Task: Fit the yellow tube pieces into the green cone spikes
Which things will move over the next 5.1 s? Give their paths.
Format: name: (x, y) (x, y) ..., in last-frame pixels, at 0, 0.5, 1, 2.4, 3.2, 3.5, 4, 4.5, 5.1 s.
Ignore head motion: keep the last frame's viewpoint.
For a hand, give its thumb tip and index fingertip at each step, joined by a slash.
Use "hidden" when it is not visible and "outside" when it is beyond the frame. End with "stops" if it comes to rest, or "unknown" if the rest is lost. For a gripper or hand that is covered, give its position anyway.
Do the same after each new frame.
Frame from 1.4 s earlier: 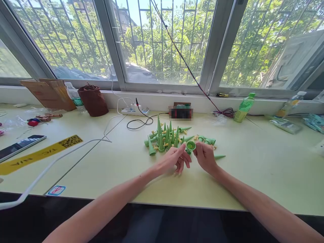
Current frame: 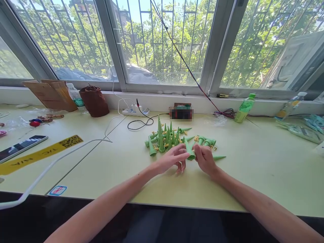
left hand: (191, 154)/(190, 154) (192, 162)/(187, 156) (187, 156)/(192, 148) (191, 160)/(188, 147) (184, 143)/(193, 168) (185, 144)/(194, 164) (190, 153)/(190, 154) (189, 157)/(189, 153) (189, 154)/(189, 147)

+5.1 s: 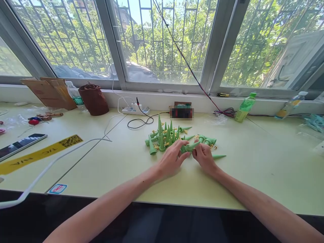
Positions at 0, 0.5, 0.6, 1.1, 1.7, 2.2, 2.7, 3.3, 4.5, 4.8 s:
green cone spike: (189, 148) (189, 142) (189, 142) (187, 141) (187, 139) (188, 140) (187, 143) stops
left hand: (189, 153)/(189, 146) (189, 149)/(187, 147) (189, 148)/(187, 147) (189, 148)/(185, 151) (191, 148)/(186, 151) (190, 149)/(187, 150) (190, 149)/(187, 155) (189, 146)/(188, 154) (187, 148)/(189, 159) (187, 149)/(189, 160)
right hand: (195, 140)/(197, 155) (194, 142)/(196, 156) (194, 143)/(196, 156) (191, 145)/(196, 154) (192, 146)/(198, 155) (192, 142)/(198, 154) (191, 146)/(196, 157) (190, 146)/(195, 156) (187, 151)/(194, 160) (187, 152)/(193, 161)

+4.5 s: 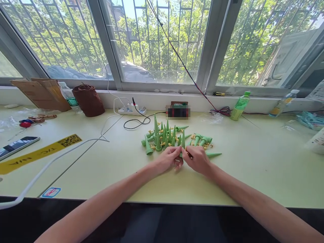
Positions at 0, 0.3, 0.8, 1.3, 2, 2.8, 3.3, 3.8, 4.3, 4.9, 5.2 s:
green cone spike: (183, 142) (184, 143) (184, 143) (183, 147) (183, 148) (184, 146) (186, 146) (189, 152) stops
yellow tube piece: (183, 149) (184, 150) (185, 152) (187, 153) (187, 155) (189, 155) (191, 155) (192, 158) hidden hidden hidden
left hand: (183, 147)/(185, 158) (183, 148)/(185, 159) (184, 147)/(184, 160) (186, 151)/(186, 158) (185, 152)/(178, 159) (187, 152)/(179, 160) (189, 153)/(182, 161) (190, 158)/(188, 155) stops
right hand: (183, 150)/(190, 159) (183, 151)/(189, 160) (180, 152)/(192, 160) (189, 145)/(195, 156) (195, 133)/(196, 137) (195, 140)/(192, 136) (195, 139)/(190, 137) (194, 140)/(190, 140) (193, 140)/(189, 141) (193, 140)/(191, 142) (194, 140)/(192, 141)

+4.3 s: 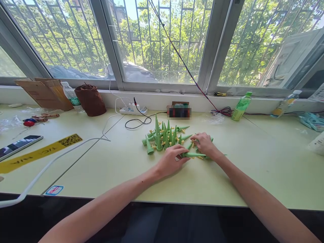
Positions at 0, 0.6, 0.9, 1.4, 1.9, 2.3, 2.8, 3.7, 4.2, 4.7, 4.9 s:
green cone spike: (191, 155) (191, 156) (191, 155) (185, 142) (179, 137) (179, 137) (180, 137) (181, 141) (181, 138) stops
yellow tube piece: hidden hidden hidden (193, 136) (189, 139) (187, 141) stops
left hand: (189, 158)/(191, 154) (190, 160)/(191, 155) (190, 159)/(191, 154) (188, 150)/(185, 149) (183, 145)/(181, 146) (183, 145)/(180, 146) (183, 146)/(182, 143) (187, 151)/(183, 145) (186, 147)/(183, 147) (185, 146)/(182, 149) (185, 147)/(181, 150)
right hand: (194, 140)/(190, 141) (194, 140)/(192, 142) (194, 140)/(193, 141) (196, 134)/(194, 135) (193, 139)/(192, 138) (192, 141)/(191, 139) (189, 143)/(188, 142) stops

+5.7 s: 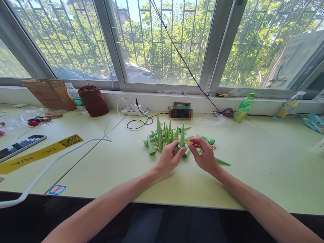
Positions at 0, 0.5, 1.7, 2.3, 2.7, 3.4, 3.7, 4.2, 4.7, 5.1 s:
green cone spike: (182, 138) (182, 139) (183, 139) (185, 141) (181, 145) (181, 149) stops
left hand: (188, 148)/(182, 150) (188, 148)/(183, 150) (188, 148)/(184, 151) (188, 150)/(186, 149) (186, 150)/(182, 143) (186, 150)/(187, 147) stops
right hand: (190, 145)/(189, 142) (191, 144)/(189, 142) (190, 145)/(188, 145) (192, 144)/(194, 153) (190, 146)/(190, 151) (189, 146)/(187, 151) stops

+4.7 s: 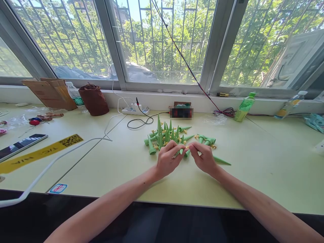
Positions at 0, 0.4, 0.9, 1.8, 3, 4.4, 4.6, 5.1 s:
green cone spike: (181, 151) (181, 151) (181, 151) (181, 150) (181, 151) (192, 138) (190, 137) (193, 130)
yellow tube piece: (187, 147) (186, 147) (187, 149) (186, 148) (187, 149) (198, 138) (196, 137) (197, 132)
left hand: (186, 151)/(187, 148) (187, 151)/(188, 147) (186, 151)/(188, 149) (186, 149)/(186, 148) (187, 151)/(187, 149) (190, 162)/(183, 169) (194, 169)/(179, 173) (195, 168)/(180, 175)
right hand: (190, 146)/(190, 153) (190, 146)/(189, 152) (190, 146)/(191, 155) (189, 146)/(188, 150) (190, 145)/(193, 155) (200, 136)/(200, 145) (198, 135)/(200, 144) (196, 129)/(197, 134)

